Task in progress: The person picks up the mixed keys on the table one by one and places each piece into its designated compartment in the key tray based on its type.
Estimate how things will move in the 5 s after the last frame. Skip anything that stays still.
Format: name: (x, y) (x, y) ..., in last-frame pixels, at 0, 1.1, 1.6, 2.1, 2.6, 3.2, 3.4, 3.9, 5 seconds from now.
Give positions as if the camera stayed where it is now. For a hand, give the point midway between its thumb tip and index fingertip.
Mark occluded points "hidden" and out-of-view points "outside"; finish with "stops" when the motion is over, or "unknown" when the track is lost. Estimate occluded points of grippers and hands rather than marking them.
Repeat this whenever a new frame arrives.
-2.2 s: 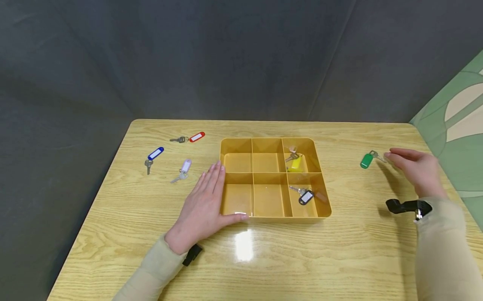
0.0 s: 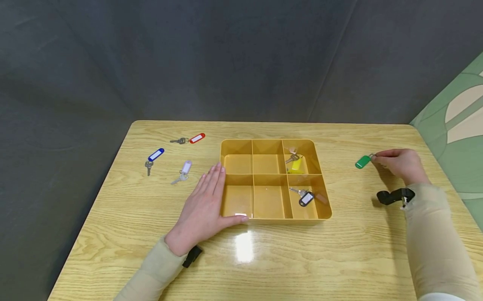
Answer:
right hand: (379, 157) (379, 156) (381, 155) (378, 157) (380, 156) (382, 154) (382, 153) (383, 152) (380, 147)

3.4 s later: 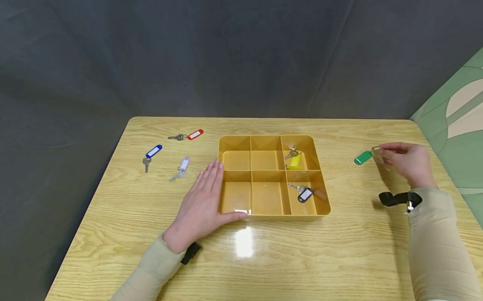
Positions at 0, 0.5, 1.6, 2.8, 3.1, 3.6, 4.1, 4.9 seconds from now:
key with green tag: (368, 155) (368, 154) (366, 151) (365, 143) (365, 142) (362, 140) (361, 136) (355, 133)
right hand: (382, 149) (383, 148) (380, 143) (380, 138) (378, 137) (375, 135) (374, 133) (370, 129)

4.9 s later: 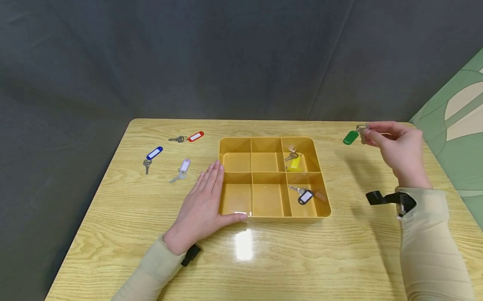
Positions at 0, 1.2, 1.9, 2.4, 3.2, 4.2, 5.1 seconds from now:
key with green tag: (355, 135) (345, 131) (334, 133) (327, 135) (314, 138) (299, 137) (290, 134)
right hand: (370, 130) (362, 125) (352, 127) (344, 128) (330, 132) (314, 131) (303, 128)

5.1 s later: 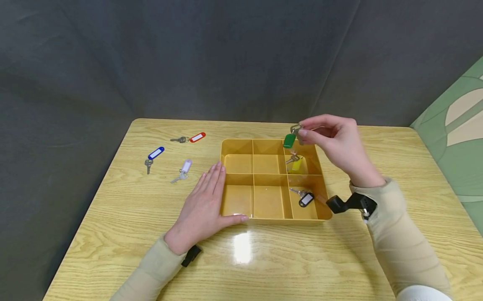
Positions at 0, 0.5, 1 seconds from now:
right hand: (306, 130) (299, 130) (295, 128)

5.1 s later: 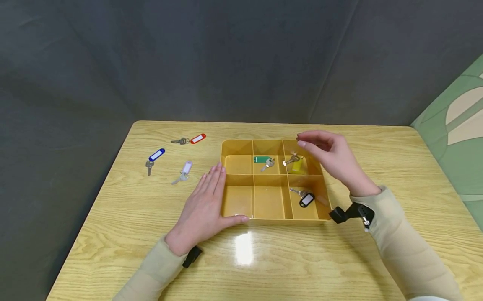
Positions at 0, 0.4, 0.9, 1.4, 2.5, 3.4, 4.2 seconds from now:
right hand: (305, 140) (311, 147) (318, 164) (318, 185) unknown

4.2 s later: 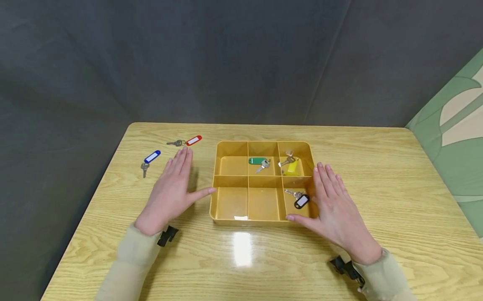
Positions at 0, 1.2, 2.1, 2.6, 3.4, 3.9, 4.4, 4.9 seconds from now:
left hand: (207, 170) (194, 164) (187, 180) (184, 180) (184, 181) (182, 180) (181, 178) (181, 174)

